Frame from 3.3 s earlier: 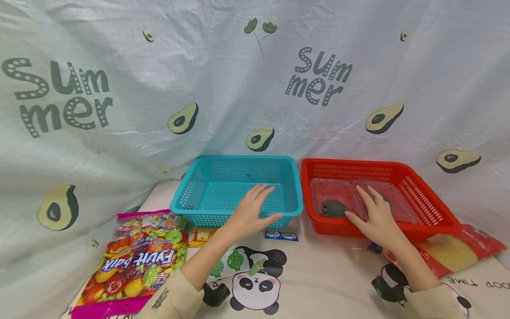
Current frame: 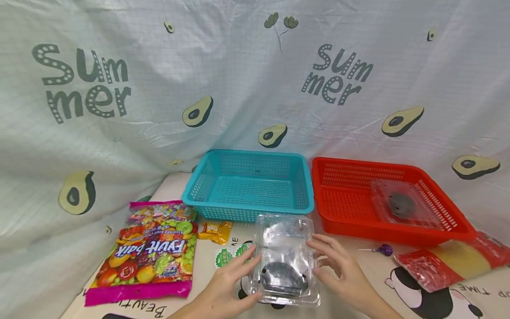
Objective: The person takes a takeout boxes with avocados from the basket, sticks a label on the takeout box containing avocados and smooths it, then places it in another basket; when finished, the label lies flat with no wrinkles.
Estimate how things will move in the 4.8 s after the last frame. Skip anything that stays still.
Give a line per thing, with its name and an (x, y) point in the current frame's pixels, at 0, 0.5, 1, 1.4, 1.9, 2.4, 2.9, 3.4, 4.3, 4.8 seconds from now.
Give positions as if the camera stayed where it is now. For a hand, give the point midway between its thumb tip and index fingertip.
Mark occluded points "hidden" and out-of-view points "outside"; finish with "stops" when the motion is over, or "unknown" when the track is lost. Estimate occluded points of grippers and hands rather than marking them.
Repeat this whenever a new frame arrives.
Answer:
round green label: (243, 252) (243, 252) (243, 252) (244, 254) (243, 253) (245, 241) (261, 261) (268, 259) (292, 235) (289, 236)
round green label: (224, 259) (224, 259) (224, 259) (229, 259) (228, 258) (225, 253) (235, 269) (243, 264) (220, 247) (220, 248)
white label backing paper: (233, 255) (233, 255) (233, 255) (237, 256) (237, 254) (236, 246) (249, 260) (255, 259) (231, 245) (233, 245)
left hand: (259, 271) (263, 266) (246, 244) (239, 250) (239, 250) (238, 237) (252, 255) (246, 248) (214, 238) (249, 229)
right hand: (307, 256) (307, 254) (311, 249) (312, 249) (313, 247) (296, 250) (264, 257) (272, 257) (296, 235) (293, 235)

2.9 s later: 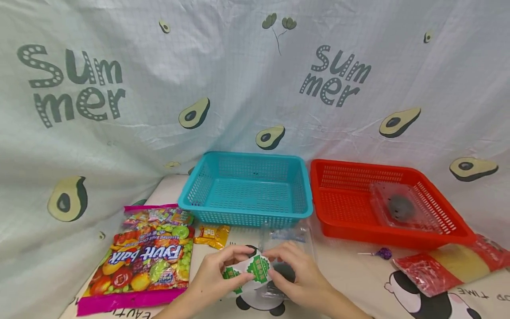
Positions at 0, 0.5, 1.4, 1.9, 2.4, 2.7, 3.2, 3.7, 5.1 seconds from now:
clear plastic box with avocado: (287, 248) (287, 248) (287, 248) (287, 248) (287, 248) (287, 248) (287, 248) (287, 248) (289, 264)
round green label: (259, 269) (266, 266) (291, 240) (288, 241) (290, 244) (289, 247) stops
round green label: (233, 277) (241, 272) (217, 253) stops
white label backing paper: (246, 271) (253, 270) (228, 252) (229, 258) stops
left hand: (249, 261) (243, 254) (211, 243) (246, 234) (281, 236) (281, 238) (279, 237) (279, 242) (264, 270)
right hand: (262, 264) (270, 263) (294, 240) (292, 240) (294, 242) (294, 244) (294, 247) (292, 246) (306, 266)

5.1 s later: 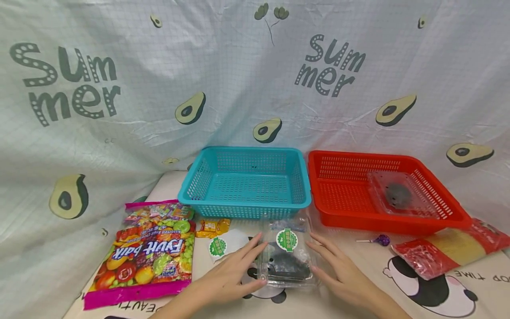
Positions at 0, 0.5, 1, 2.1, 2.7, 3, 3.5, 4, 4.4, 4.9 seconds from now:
clear plastic box with avocado: (286, 253) (282, 256) (249, 203) (224, 184) stops
clear plastic box with avocado: (398, 194) (398, 194) (398, 194) (398, 194) (398, 194) (398, 194) (398, 194) (398, 194) (398, 194) (375, 191)
round green label: (287, 240) (282, 247) (250, 194) (223, 177) (219, 181) stops
left hand: (264, 260) (259, 273) (223, 220) (215, 185) (218, 192) (218, 190) (261, 181) (325, 185) (349, 194) (348, 199)
right hand: (305, 255) (302, 265) (270, 212) (230, 182) (227, 193) (228, 190) (280, 193) (375, 190) (405, 192) (381, 196)

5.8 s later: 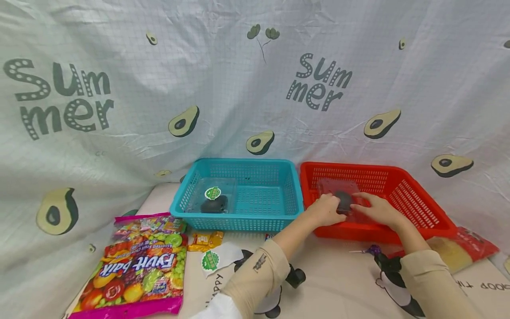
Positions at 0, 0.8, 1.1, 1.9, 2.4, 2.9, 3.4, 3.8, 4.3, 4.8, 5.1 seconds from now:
clear plastic box with avocado: (340, 198) (330, 188) (305, 200) (269, 261) (271, 265) stops
round green label: (210, 261) (210, 261) (210, 261) (210, 261) (210, 261) (210, 261) (210, 261) (210, 261) (210, 259) (215, 257) (247, 260)
white label backing paper: (222, 257) (222, 257) (222, 257) (222, 257) (222, 257) (222, 257) (222, 257) (222, 257) (222, 254) (223, 249) (251, 251)
left hand: (339, 213) (322, 194) (288, 217) (248, 294) (253, 301) (252, 297) (246, 287) (215, 256) (207, 255) (214, 252) (244, 256)
right hand: (348, 200) (341, 185) (318, 209) (286, 278) (290, 279) (291, 273) (296, 265) (297, 265) (297, 265) (299, 263) (290, 260)

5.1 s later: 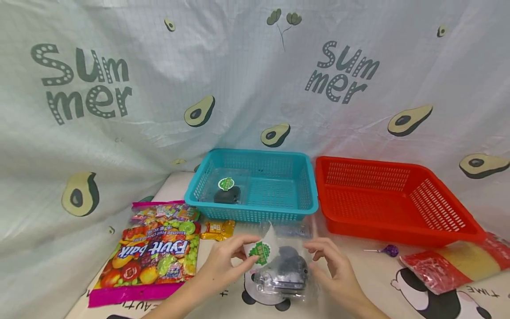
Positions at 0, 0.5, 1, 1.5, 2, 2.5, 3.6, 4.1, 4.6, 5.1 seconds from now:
round green label: (260, 253) (288, 256) (289, 255) (287, 257) (288, 258) (288, 257) (288, 254) (288, 245) (288, 249) (288, 250)
white label backing paper: (266, 246) (280, 250) (284, 242) (280, 246) (252, 236) (219, 247) (218, 253) stops
left hand: (256, 249) (283, 254) (274, 245) (273, 245) (234, 225) (199, 242) (276, 245) (279, 239) (280, 242) (279, 243)
right hand: (303, 256) (291, 253) (290, 253) (289, 254) (293, 254) (291, 253) (292, 250) (291, 241) (292, 240) (290, 247)

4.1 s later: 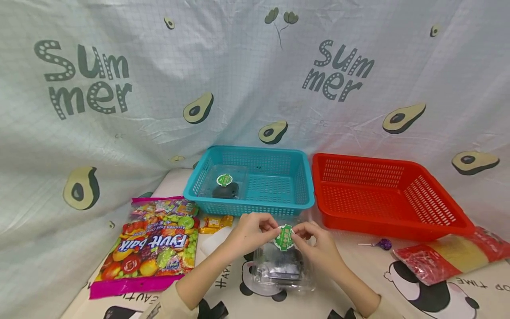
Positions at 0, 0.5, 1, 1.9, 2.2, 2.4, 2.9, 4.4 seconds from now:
clear plastic box with avocado: (284, 256) (284, 256) (284, 256) (284, 256) (284, 256) (284, 256) (283, 254) (270, 173)
round green label: (284, 237) (285, 242) (284, 243) (285, 245) (284, 245) (284, 244) (284, 244) (271, 164)
left hand: (276, 232) (277, 236) (276, 237) (281, 259) (279, 259) (277, 260) (263, 261) (262, 182)
right hand: (288, 235) (289, 234) (287, 241) (286, 256) (289, 257) (290, 257) (300, 259) (284, 177)

